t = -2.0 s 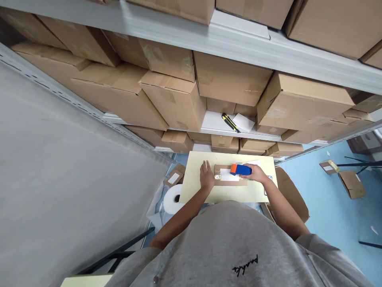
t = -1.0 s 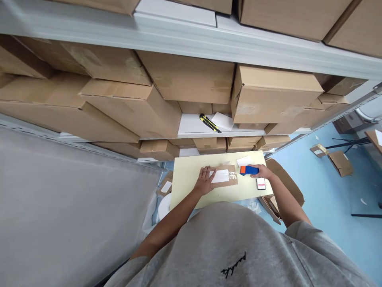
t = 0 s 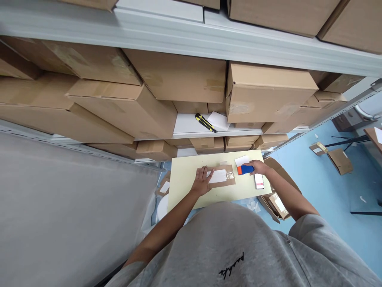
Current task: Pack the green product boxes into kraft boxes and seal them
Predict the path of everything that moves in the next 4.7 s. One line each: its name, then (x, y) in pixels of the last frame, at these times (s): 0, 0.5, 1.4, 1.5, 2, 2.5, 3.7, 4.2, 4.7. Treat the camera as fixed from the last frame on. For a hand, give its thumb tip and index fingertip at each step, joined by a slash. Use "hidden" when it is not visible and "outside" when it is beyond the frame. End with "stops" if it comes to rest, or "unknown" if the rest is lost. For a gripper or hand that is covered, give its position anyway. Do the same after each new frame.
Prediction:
blue and orange tape dispenser: (245, 170) (244, 174) (225, 168) (224, 169) (228, 172) (229, 170) (248, 170) (246, 166) (228, 167)
kraft box with white label: (219, 176) (218, 176) (217, 178) (217, 178) (217, 178) (217, 178) (218, 175) (220, 171) (206, 177)
left hand: (211, 187)/(213, 170) (211, 187)/(213, 169) (210, 172)/(209, 176) (203, 173)/(202, 177) (192, 179)/(190, 184) (200, 178)/(198, 183) (216, 188)/(223, 166) (225, 183)/(230, 164) (199, 192)/(199, 174)
right hand: (250, 175)/(242, 166) (248, 176)/(242, 170) (226, 178)/(224, 163) (226, 179)/(224, 164) (231, 180)/(228, 168) (232, 177)/(229, 166) (250, 176)/(247, 168) (246, 173)/(244, 163) (232, 174)/(226, 164)

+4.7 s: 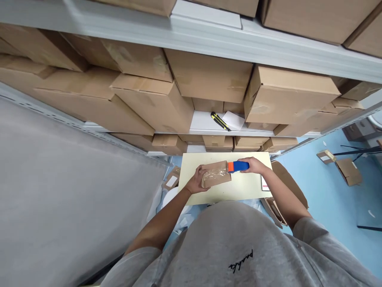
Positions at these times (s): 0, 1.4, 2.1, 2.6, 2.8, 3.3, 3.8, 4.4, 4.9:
blue and orange tape dispenser: (238, 166) (237, 168) (241, 166) (255, 160) (251, 162) (243, 162) (249, 169) (245, 167) (254, 169)
kraft box with white label: (215, 174) (217, 176) (213, 175) (219, 170) (216, 170) (217, 172) (217, 174) (227, 174) (225, 173)
left hand: (208, 188)/(209, 170) (206, 190)/(206, 169) (224, 188)/(229, 164) (221, 179)/(224, 160) (216, 180)/(216, 163) (209, 185)/(209, 167) (218, 188)/(223, 163) (215, 184)/(218, 166) (199, 186)/(203, 171)
right hand: (241, 173)/(236, 162) (240, 174)/(235, 164) (243, 172)/(240, 163) (254, 168)/(251, 157) (252, 169)/(250, 158) (247, 170)/(243, 159) (250, 175)/(247, 165) (248, 174)/(243, 163) (256, 175)/(251, 166)

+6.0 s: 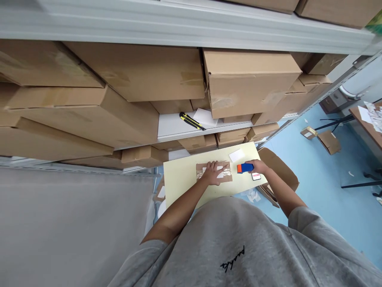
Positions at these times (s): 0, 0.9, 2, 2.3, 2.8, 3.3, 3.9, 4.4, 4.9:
kraft box with white label: (214, 172) (213, 173) (210, 176) (207, 180) (243, 180) (307, 186) (290, 175) (278, 181) (283, 181)
left hand: (218, 185)/(226, 165) (223, 185)/(230, 171) (198, 178)/(200, 177) (196, 182)/(198, 180) (232, 178)/(227, 175) (302, 179)/(294, 174) (286, 169)/(284, 168) (273, 178)/(271, 175) (279, 181)/(279, 181)
right hand: (250, 173)/(244, 164) (241, 171)/(241, 162) (217, 172)/(221, 169) (219, 176)/(225, 173) (260, 187)/(263, 180) (321, 197)/(320, 193) (296, 182)/(298, 182) (281, 188)/(285, 188) (288, 190)/(285, 187)

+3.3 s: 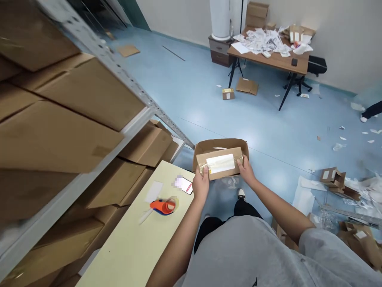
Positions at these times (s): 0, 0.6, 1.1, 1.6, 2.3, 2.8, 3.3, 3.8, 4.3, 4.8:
kraft box with white label: (220, 163) (233, 145) (235, 155) (237, 153) stops
left hand: (205, 167)/(202, 165) (226, 145)/(225, 145) (230, 157)/(227, 156) (224, 163)/(226, 162) (194, 258)/(190, 251) outside outside outside outside unknown
right hand: (237, 161)/(238, 155) (241, 146)/(244, 144) (241, 157)/(244, 154) (238, 162)/(235, 160) (199, 219)/(193, 225) outside outside outside outside unknown

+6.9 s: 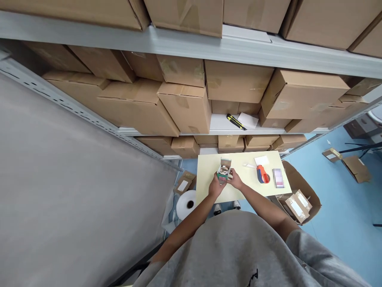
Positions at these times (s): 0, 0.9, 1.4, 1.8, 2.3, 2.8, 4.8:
left hand: (225, 181)/(220, 173) (228, 176)/(223, 170) (227, 175)/(225, 171) (226, 175)/(223, 169) (227, 175)/(225, 170) (219, 176)/(219, 173) (218, 178)/(215, 176)

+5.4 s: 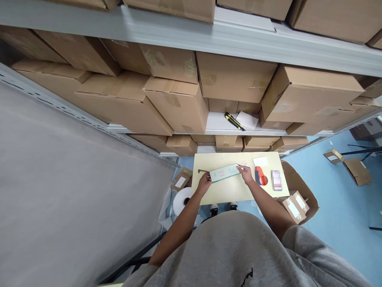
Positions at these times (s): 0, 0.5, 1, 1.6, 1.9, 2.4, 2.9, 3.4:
green product box: (224, 173) (233, 168) (231, 167) (229, 166) (233, 170) stops
pale blue bottle: hidden (211, 171) (206, 170) (215, 173) (218, 173) (219, 171) (217, 172) (212, 172)
left hand: (216, 179)/(214, 174) (208, 173)/(202, 172) (196, 167)/(195, 167) (206, 163)/(213, 165) (208, 161)/(215, 164) (215, 165)/(215, 165) (215, 168)/(213, 166) (213, 169)/(213, 166)
right hand: (236, 165)/(238, 169) (244, 163)/(246, 168) unknown

